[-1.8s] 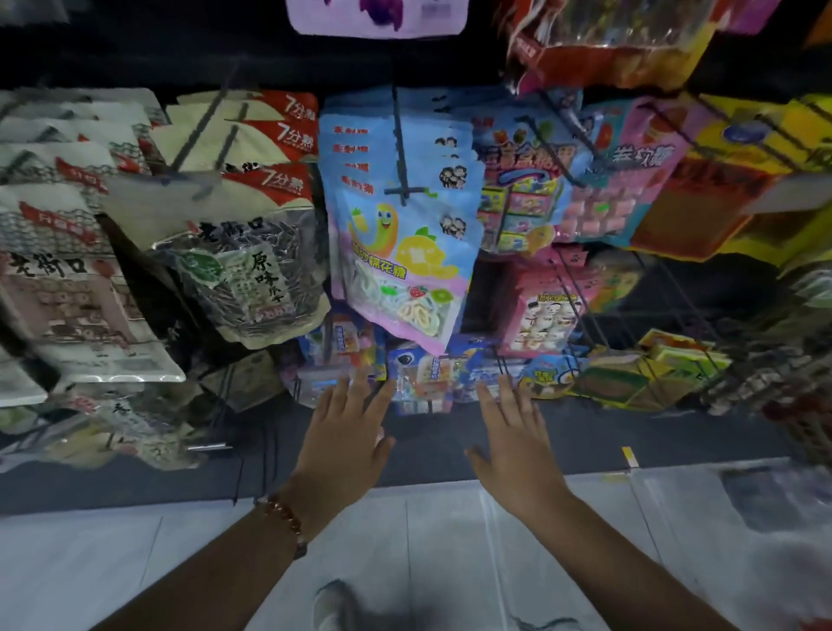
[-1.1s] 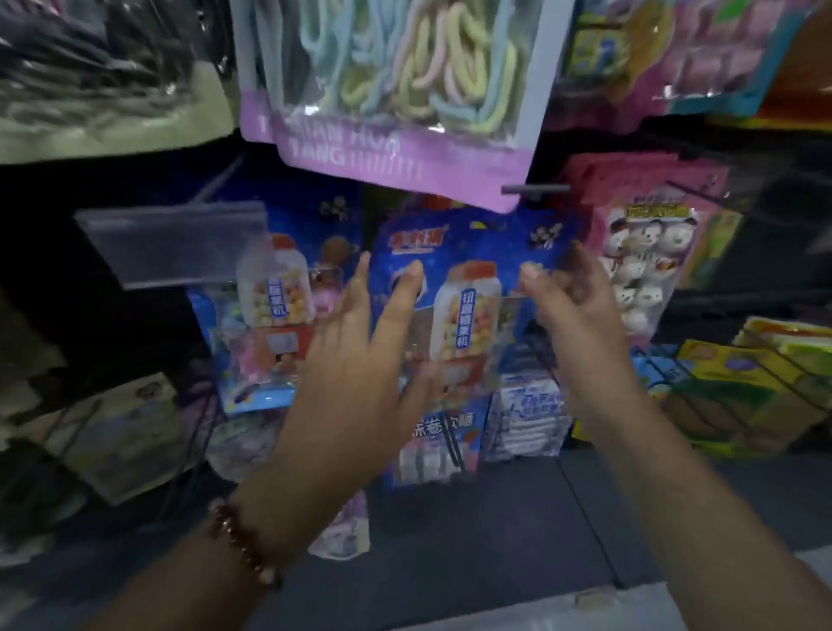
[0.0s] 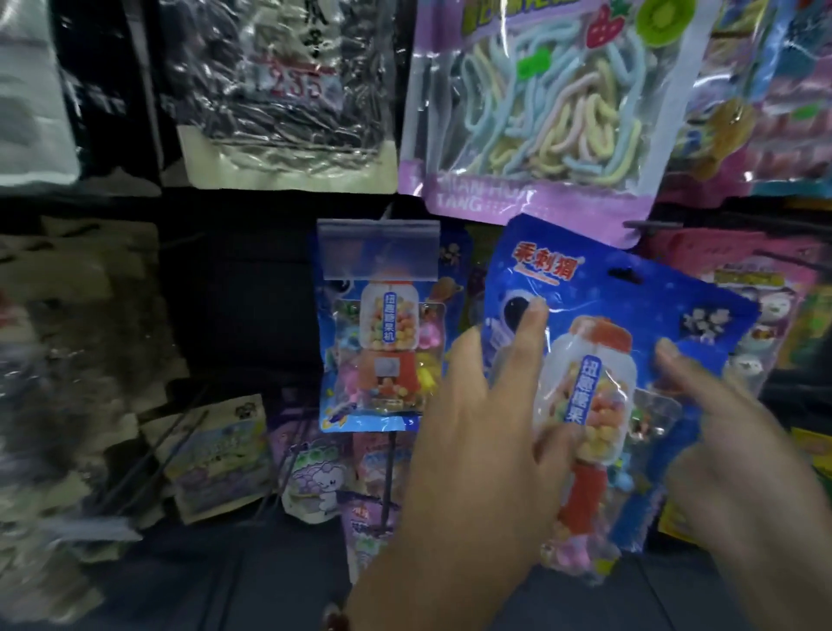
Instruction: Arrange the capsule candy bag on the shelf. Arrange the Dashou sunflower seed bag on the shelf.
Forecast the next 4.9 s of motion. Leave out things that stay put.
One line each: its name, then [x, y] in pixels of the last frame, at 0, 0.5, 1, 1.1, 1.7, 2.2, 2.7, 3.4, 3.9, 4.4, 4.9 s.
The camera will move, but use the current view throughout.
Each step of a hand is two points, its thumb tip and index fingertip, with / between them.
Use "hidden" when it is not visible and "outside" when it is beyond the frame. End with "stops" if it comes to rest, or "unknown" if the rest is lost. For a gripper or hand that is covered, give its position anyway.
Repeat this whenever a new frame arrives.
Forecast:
blue capsule candy bag: [598, 397] [401, 461] [371, 465] [368, 446] [390, 405] [411, 346] [392, 352] [398, 378] stops
clear plastic price tag holder: [378, 248] [378, 248] [378, 248] [378, 248] [366, 226] [371, 216] [381, 246] [388, 248] stops
left hand: [599, 415]/[551, 284] [345, 381]/[315, 358] [311, 352]/[300, 352] [308, 340]/[301, 340] [327, 309]/[320, 308] [365, 245]/[355, 254] [359, 312]/[328, 247] [222, 471]/[230, 396] unknown
right hand: [660, 334]/[654, 340] [453, 405]/[443, 397] [429, 347]/[439, 338] [427, 299]/[459, 255] [383, 246]/[370, 186] [398, 220]/[393, 221] [413, 284]/[400, 236] [320, 511]/[341, 387] unknown

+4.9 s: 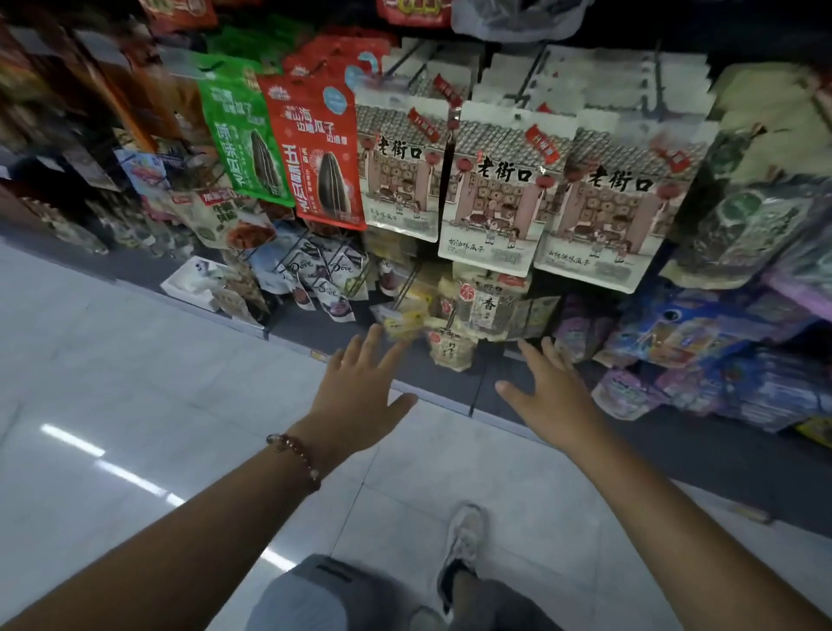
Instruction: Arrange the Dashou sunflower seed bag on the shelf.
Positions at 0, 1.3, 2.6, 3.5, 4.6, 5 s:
purple grape candy pouch: [627, 393] [627, 393] [627, 393] [623, 392] [552, 406] [564, 394]
left hand: [416, 389]/[405, 331] [428, 376]/[433, 347] [468, 410]/[483, 377] [592, 398]/[602, 371] [548, 393]/[550, 395] [561, 387]/[561, 386]
right hand: [497, 379]/[519, 337] [447, 386]/[472, 367] [496, 428]/[529, 415] [611, 393]/[660, 404] [575, 395]/[574, 397] [590, 383]/[589, 385]

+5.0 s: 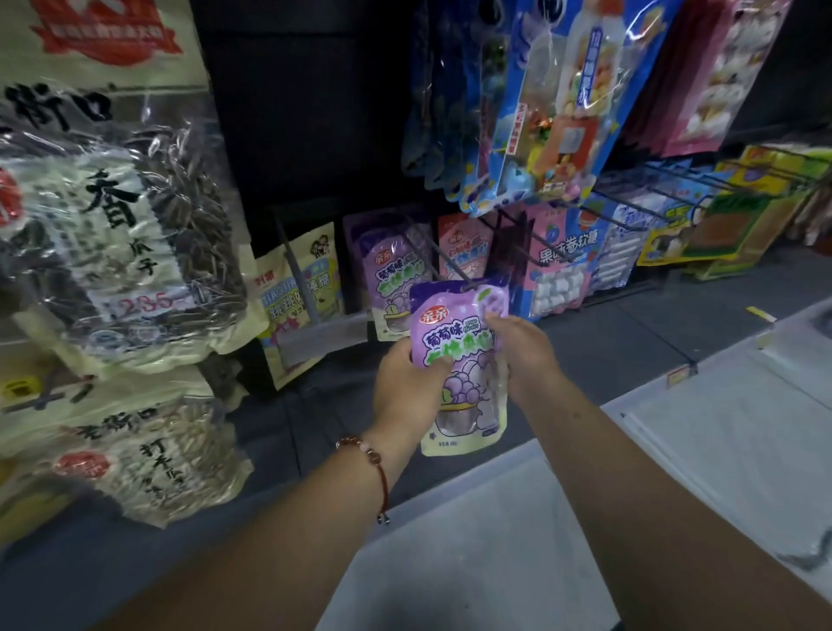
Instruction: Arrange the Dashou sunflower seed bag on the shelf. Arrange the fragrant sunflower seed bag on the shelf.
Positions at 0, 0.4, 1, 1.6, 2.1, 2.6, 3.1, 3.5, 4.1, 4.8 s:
purple grape candy pouch: [459, 366] [451, 353] [434, 330] [419, 325] stops
fragrant dark sunflower seed bag: [117, 195] [117, 195] [117, 195] [117, 195] [117, 195] [105, 188] [99, 199] outside outside outside
Dashou pale sunflower seed bag: [143, 449] [143, 449] [143, 449] [143, 449] [143, 449] [143, 449] [143, 449] [143, 449] [137, 434] [130, 417]
left hand: [447, 355]/[447, 350] [435, 353]/[431, 339] [425, 341]/[402, 318] [414, 452]/[386, 366] [131, 508]/[93, 387] [67, 348]/outside [36, 303]/outside outside outside outside
right hand: [480, 317]/[478, 325] [467, 306]/[469, 316] [463, 299]/[459, 313] [440, 384]/[463, 334] [284, 374]/[313, 274] [132, 291]/[232, 193] [100, 271]/[164, 233] [34, 333]/[96, 254] [98, 622]/[104, 518] [105, 396]/[111, 338]

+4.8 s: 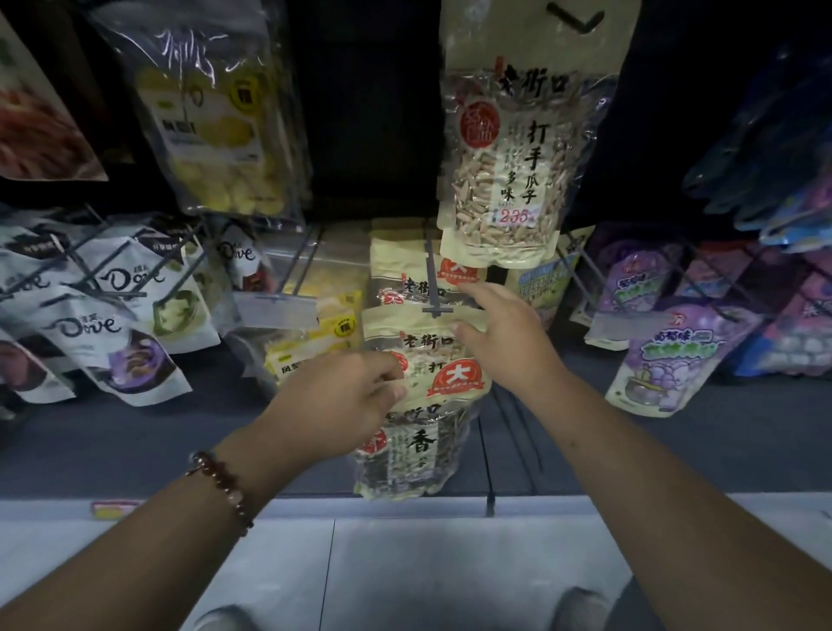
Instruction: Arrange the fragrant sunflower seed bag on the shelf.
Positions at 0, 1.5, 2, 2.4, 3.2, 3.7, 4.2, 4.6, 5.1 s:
fragrant dark sunflower seed bag: [422, 423] [416, 389] [432, 370] [438, 346] [423, 364] stops
Dashou pale sunflower seed bag: [419, 341] [576, 401] [543, 417] [541, 404] [530, 400] [554, 290] [538, 193] [529, 206] [540, 181]
left hand: [405, 382]/[397, 386] [393, 327]/[391, 341] [417, 308]/[418, 314] [414, 298]/[420, 299] [461, 296]/[459, 257] [548, 66]/[539, 90] outside/[536, 26] [532, 5]/[534, 33] [480, 149]/[486, 25]
right hand: [455, 320]/[460, 280] [635, 325]/[626, 330] [596, 336]/[586, 338] [582, 336]/[575, 343] [572, 302]/[560, 304] [661, 68]/[640, 76] [657, 26]/[633, 20] [618, 38]/[601, 32] [582, 128]/outside

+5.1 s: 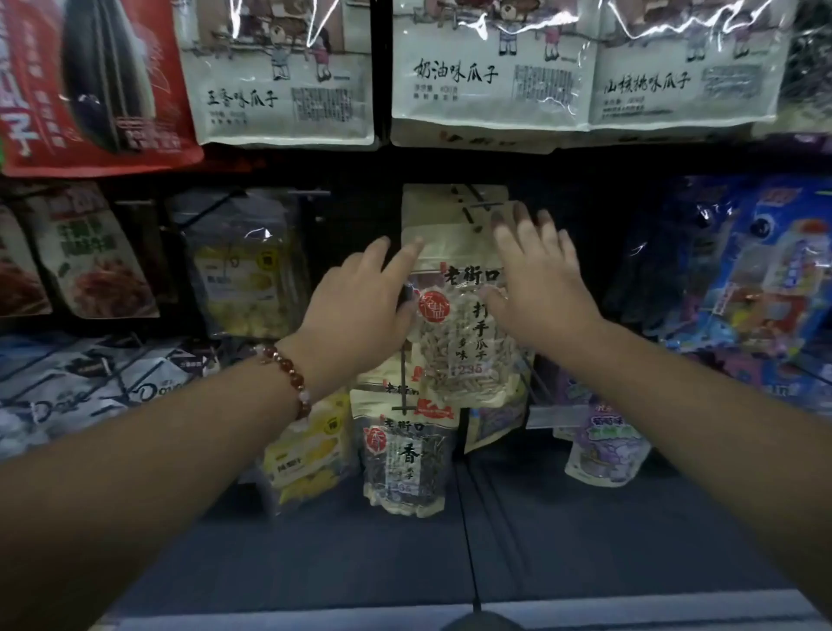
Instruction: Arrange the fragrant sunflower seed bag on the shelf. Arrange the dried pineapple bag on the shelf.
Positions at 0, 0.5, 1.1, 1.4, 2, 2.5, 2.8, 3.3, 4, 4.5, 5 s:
dried pineapple bag: [306, 455] [306, 455] [306, 455] [306, 455] [297, 460] [279, 581] [265, 583] [226, 547] [203, 340] [226, 325] [210, 339]
left hand: [416, 299]/[413, 235] [256, 397]/[228, 324] [216, 487]/[208, 421] [258, 449]/[247, 403] [258, 432]/[263, 441] [242, 514]/[247, 524] [221, 523]/[226, 537] [187, 440]/[193, 449] [138, 225]/[131, 252] [160, 237]/[155, 252] [126, 332]/[93, 270]
right hand: [481, 284]/[500, 217] [341, 423]/[337, 340] [298, 488]/[315, 422] [311, 438]/[339, 382] [335, 425]/[363, 377] [304, 496]/[312, 462] [270, 525]/[273, 530] [215, 446]/[226, 456] [166, 227]/[188, 240] [207, 232]/[225, 222] [190, 323]/[170, 239]

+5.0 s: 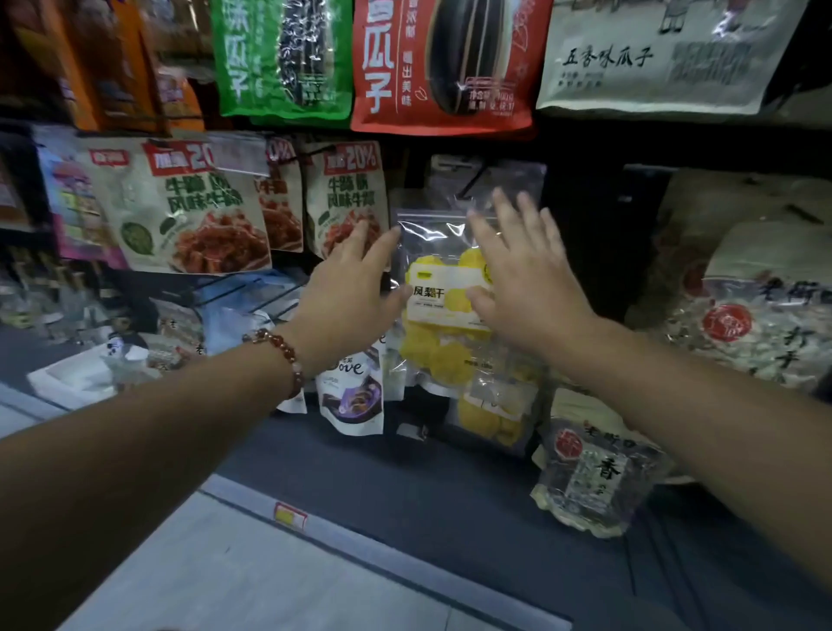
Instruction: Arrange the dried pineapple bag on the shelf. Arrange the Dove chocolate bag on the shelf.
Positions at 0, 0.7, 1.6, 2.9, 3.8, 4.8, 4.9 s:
white and purple Dove chocolate bag: [351, 388] [351, 388] [351, 388] [234, 455] [221, 455] [243, 451] [262, 448]
white and red Dove chocolate bag: [288, 371] [288, 371] [288, 371] [245, 354] [268, 367] [310, 451] [324, 458]
left hand: [410, 284]/[392, 222] [158, 509]/[147, 418] [297, 391]/[294, 346] [205, 401]/[199, 409] [183, 400]/[185, 405] [223, 395]/[230, 399] [241, 394]/[245, 399]
right hand: [467, 286]/[473, 202] [290, 491]/[293, 397] [338, 381]/[366, 327] [254, 365]/[259, 330] [273, 336]/[274, 334] [338, 410]/[330, 409] [350, 415]/[343, 413]

